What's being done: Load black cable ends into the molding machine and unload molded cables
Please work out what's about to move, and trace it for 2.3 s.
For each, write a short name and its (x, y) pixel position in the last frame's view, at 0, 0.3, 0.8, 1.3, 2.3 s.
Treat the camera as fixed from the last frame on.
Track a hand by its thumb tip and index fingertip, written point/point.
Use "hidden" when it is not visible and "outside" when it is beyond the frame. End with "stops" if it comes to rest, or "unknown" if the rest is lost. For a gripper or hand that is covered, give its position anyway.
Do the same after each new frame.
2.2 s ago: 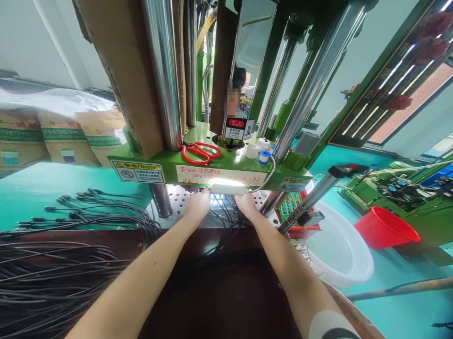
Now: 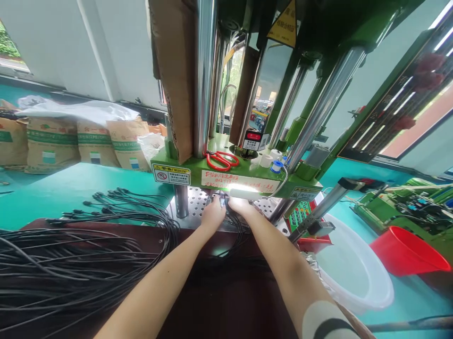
black cable bunch: (236, 229) (236, 227) (236, 241) (232, 243) (235, 231)

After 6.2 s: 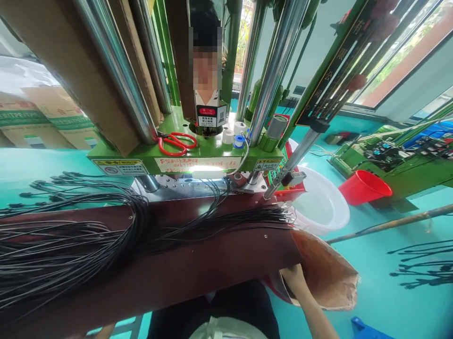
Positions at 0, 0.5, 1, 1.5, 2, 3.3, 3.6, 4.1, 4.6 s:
black cable bunch with metal plugs: hidden hidden hidden hidden hidden (286, 220) (293, 219) (293, 248) (293, 244)
right hand: (275, 259)/(276, 246) (274, 260)/(275, 246) (280, 261)/(278, 251) (294, 272)/(289, 243) (304, 255)/(295, 243) (287, 213)/(275, 207) (292, 213)/(280, 203) (294, 238)/(280, 237) (292, 234)/(280, 231)

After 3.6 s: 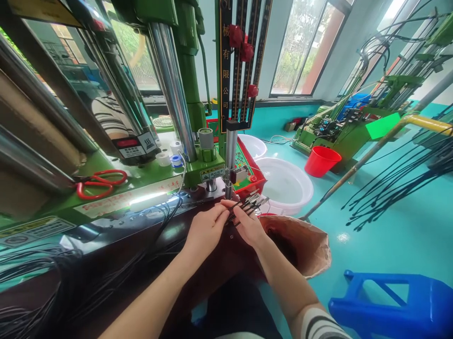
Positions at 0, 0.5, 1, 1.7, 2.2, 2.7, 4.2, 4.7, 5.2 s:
black cable bunch with metal plugs: (239, 211) (250, 236) (249, 233) (227, 261) (216, 272) (196, 238) (212, 243) (208, 240) (206, 240)
left hand: (226, 212)/(229, 219) (212, 226)/(209, 225) (210, 217)/(209, 222) (222, 316)/(227, 285) (229, 244)/(234, 256) (202, 226)/(207, 233) (221, 236)/(219, 244) (223, 235)/(218, 244) (217, 233)/(215, 240)
right hand: (235, 206)/(224, 201) (249, 228)/(237, 231) (247, 224)/(237, 226) (217, 265)/(201, 273) (200, 247)/(185, 242) (208, 205)/(201, 201) (228, 230)/(222, 222) (229, 229)/(223, 220) (226, 233)/(220, 224)

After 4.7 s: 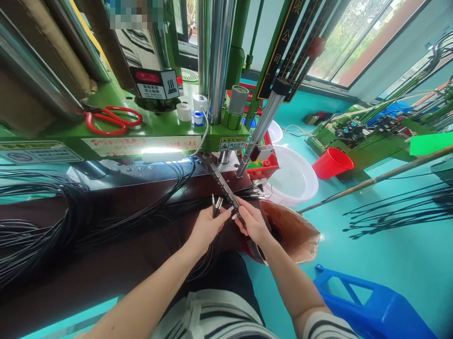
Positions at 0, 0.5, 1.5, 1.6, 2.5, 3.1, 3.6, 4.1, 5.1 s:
black cable bunch with metal plugs: (217, 211) (215, 210) (209, 213) (207, 211) (210, 215) (210, 221) (211, 224) (211, 224) (207, 227)
metal cable holder bar: (223, 185) (219, 186) (214, 191) (216, 190) (217, 195) (218, 189) (216, 192) (214, 193) (212, 198)
left hand: (233, 210)/(225, 216) (227, 207)/(223, 213) (220, 203)/(219, 214) (213, 202)/(216, 208) (215, 201)/(214, 212) (186, 192)/(197, 193) (208, 193)/(204, 203) (207, 192)/(201, 202) (196, 193)/(188, 211)
right hand: (239, 206)/(232, 195) (236, 209)/(229, 198) (233, 212)/(227, 200) (235, 209)/(228, 199) (236, 211)/(227, 201) (237, 209)/(229, 199) (237, 212)/(228, 201) (235, 214)/(227, 201) (232, 220)/(225, 205)

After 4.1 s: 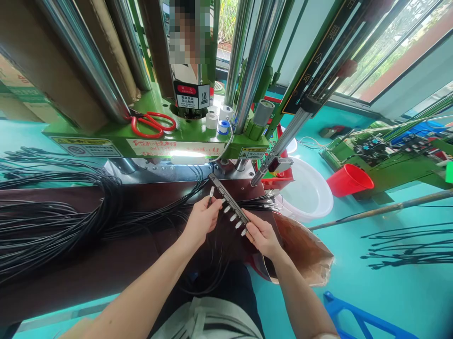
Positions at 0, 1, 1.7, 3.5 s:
black cable bunch with metal plugs: (224, 231) (220, 233) (225, 221) (213, 204)
metal cable holder bar: (230, 200) (226, 205) (226, 202) (209, 188)
left hand: (224, 198)/(217, 207) (214, 198)/(205, 214) (209, 222)/(211, 225) (175, 184)/(176, 189)
right hand: (248, 223)/(241, 209) (246, 229)/(239, 213) (249, 212)/(241, 205) unknown

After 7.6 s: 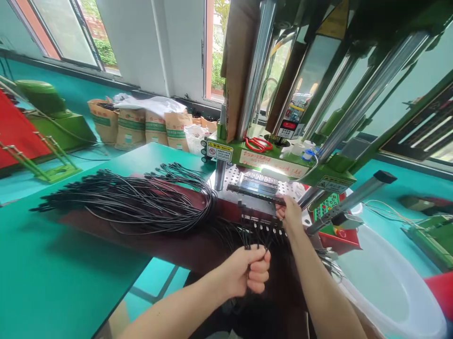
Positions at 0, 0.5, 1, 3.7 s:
black cable bunch: (253, 247) (138, 145) (182, 170) hidden
black cable bunch with metal plugs: (265, 235) (269, 228) (273, 221) (269, 206)
metal cable holder bar: (255, 194) (271, 209) hidden hidden
left hand: (267, 254)/(266, 262) (152, 141)/(158, 148) (187, 165)/(178, 170) (269, 193)/(271, 193)
right hand: (284, 195)/(280, 196) (293, 206)/(291, 209) (290, 220)/(286, 216) unknown

